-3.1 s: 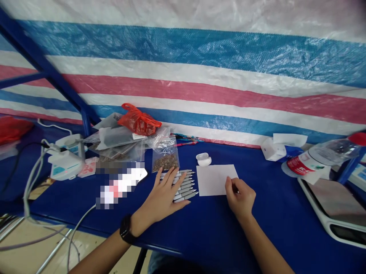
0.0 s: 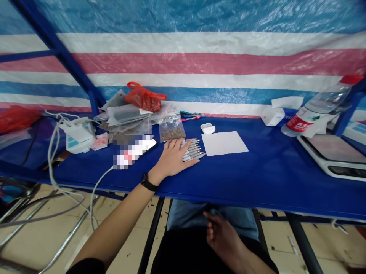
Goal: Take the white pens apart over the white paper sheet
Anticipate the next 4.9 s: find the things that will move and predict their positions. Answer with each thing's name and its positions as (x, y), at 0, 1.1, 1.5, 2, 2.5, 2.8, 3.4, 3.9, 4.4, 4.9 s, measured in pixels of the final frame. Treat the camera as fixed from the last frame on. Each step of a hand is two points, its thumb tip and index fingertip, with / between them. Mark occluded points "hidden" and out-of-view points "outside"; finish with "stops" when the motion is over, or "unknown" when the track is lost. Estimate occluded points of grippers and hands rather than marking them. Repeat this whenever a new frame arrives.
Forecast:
white pen (barrel): hidden hidden hidden (220, 133) (228, 143) (230, 145) (230, 145) (227, 147) stops
left hand: (198, 159)/(192, 139) (190, 158)/(193, 151) (186, 157)/(191, 155) (217, 137)/(218, 137) (236, 143)/(226, 150) (243, 142)/(231, 152) (240, 140)/(227, 150) (234, 136)/(230, 147) (236, 137)/(228, 147) (235, 139)/(232, 148)
right hand: (206, 214)/(206, 213) (229, 139)/(224, 137) (225, 150)/(221, 145) (242, 117)/(228, 137) (234, 129)/(236, 147) (234, 129)/(237, 149) (238, 129)/(238, 144) (232, 130)/(237, 142) (231, 133)/(230, 128) (235, 133)/(232, 121)

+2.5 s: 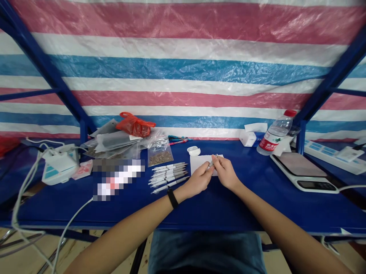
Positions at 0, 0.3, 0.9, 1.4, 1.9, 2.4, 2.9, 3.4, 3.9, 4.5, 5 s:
white pen (barrel): (209, 165) (210, 168) (210, 168) (209, 169) (208, 167) (207, 168) (206, 168) (206, 168) (207, 171) (200, 174) (203, 173)
gray pen grip section: hidden hidden hidden hidden hidden hidden hidden hidden (237, 142) (209, 187) (210, 187)
left hand: (216, 165)/(209, 172) (220, 165)/(212, 174) (217, 163)/(208, 172) (213, 159)/(212, 169) (215, 160)/(210, 169) (215, 162)/(213, 170) (212, 161)/(214, 170) (212, 162)/(214, 170) (214, 165)/(216, 172) (208, 159)/(210, 165) (213, 164)/(214, 171)
right hand: (211, 154)/(216, 169) (212, 154)/(217, 171) (214, 154)/(218, 166) (210, 154)/(217, 164) (210, 157)/(210, 152) (213, 156)/(211, 146) (213, 154)/(213, 149) (212, 155)/(212, 150) (238, 139)/(238, 138) (208, 175)/(209, 175) (215, 155)/(216, 156)

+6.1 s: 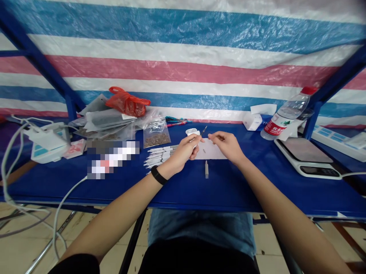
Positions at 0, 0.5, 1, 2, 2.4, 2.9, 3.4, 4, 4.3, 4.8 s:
white pen (barrel): (195, 148) (198, 156) (197, 170) (208, 171) stops
white pen (barrel): hidden hidden (156, 172) (174, 165) (185, 153) (193, 139) (195, 142) (196, 143) stops
thin black ink refill: (204, 131) (206, 141) (215, 170) (215, 174) stops
left hand: (202, 136)/(202, 143) (209, 146)/(207, 152) (200, 154)/(200, 154) (170, 167)/(170, 167) (184, 155)/(183, 155) (198, 137)/(191, 142) (203, 142)/(193, 145) (204, 142)/(194, 146) stops
right hand: (206, 137)/(207, 143) (207, 134)/(209, 139) (209, 154)/(216, 160) (209, 156)/(216, 167) (208, 152)/(214, 158) (196, 126)/(205, 140) (202, 136)/(203, 127) (201, 137)/(201, 127) stops

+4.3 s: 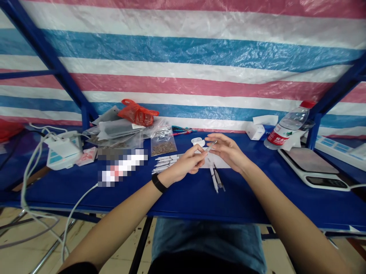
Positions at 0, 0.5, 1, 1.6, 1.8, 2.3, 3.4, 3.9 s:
white pen (barrel): (204, 153) (203, 155) (202, 156) (202, 158) (202, 158) (201, 158) (196, 155) (197, 155)
gray pen grip section: hidden hidden hidden (218, 140) (227, 135) (220, 146) (218, 155) (221, 153)
left hand: (211, 152)/(201, 156) (210, 153)/(202, 157) (210, 153)/(202, 157) (209, 154)/(206, 158) (209, 155)/(207, 159) (208, 152)/(204, 157) (202, 151)/(201, 156) (202, 153)/(201, 157)
right hand: (209, 147)/(208, 138) (208, 147)/(207, 141) (211, 147)/(210, 139) (218, 139)/(220, 134) (226, 132)/(228, 128) (218, 140)/(214, 140) (212, 154)/(215, 154) (213, 152)/(218, 151)

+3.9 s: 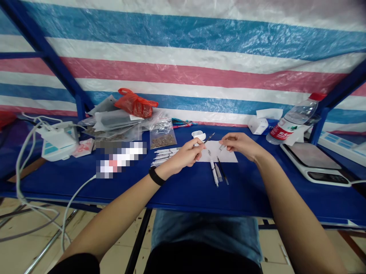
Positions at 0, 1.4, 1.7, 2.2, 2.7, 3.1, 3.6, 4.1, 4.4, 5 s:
white pen (barrel): (198, 148) (198, 170) (199, 169) (206, 171) stops
white pen (barrel): hidden hidden hidden hidden hidden hidden (178, 155) (182, 150) (195, 145) (207, 153)
gray pen grip section: (222, 146) (211, 172) stops
thin black ink refill: (210, 138) (227, 137) (213, 159) (209, 174) (209, 174) (209, 174) (209, 174) hidden hidden hidden
left hand: (204, 146)/(202, 150) (208, 157)/(205, 159) (206, 156)/(203, 157) (205, 159)/(204, 159) (205, 158)/(208, 158) (200, 153)/(202, 153) (177, 165)/(175, 161) (183, 154)/(181, 153) (198, 146)/(198, 147) (214, 144)/(208, 157)
right hand: (215, 146)/(220, 145) (228, 120)/(230, 131) (202, 144)/(215, 153) (210, 141)/(218, 150) (213, 159)/(221, 168) (214, 158)/(224, 168) (213, 171)/(227, 172) (212, 144)/(219, 154) (201, 141)/(205, 153) (212, 136)/(217, 149)

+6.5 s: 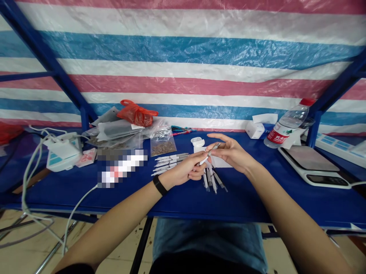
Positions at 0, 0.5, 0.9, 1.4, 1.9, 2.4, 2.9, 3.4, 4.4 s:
white pen (barrel): (204, 159) (202, 157) (203, 157) (202, 158) (201, 157) (192, 153) (195, 157) (194, 172) (209, 177)
white pen (barrel): hidden hidden hidden hidden hidden (161, 175) (161, 175) (161, 175) (189, 184)
gray pen grip section: hidden hidden (223, 138) (229, 137) (220, 145) (219, 157) hidden hidden hidden
thin black ink refill: hidden hidden (212, 147) (212, 148) (210, 146) (199, 138) (204, 149) (223, 168) (222, 175)
left hand: (210, 153)/(209, 161) (207, 152)/(205, 158) (207, 152)/(208, 159) (207, 153)/(209, 160) (206, 150)/(206, 158) (197, 141)/(198, 149) (204, 150)/(203, 157) (205, 159)/(200, 159) (197, 184)/(200, 175)
right hand: (209, 152)/(206, 139) (210, 149)/(210, 138) (219, 136)/(221, 130) (227, 127)/(229, 127) (216, 137)/(217, 141) (209, 154)/(215, 159) (204, 144)/(204, 149) (211, 153)/(219, 159) (218, 177)/(223, 169)

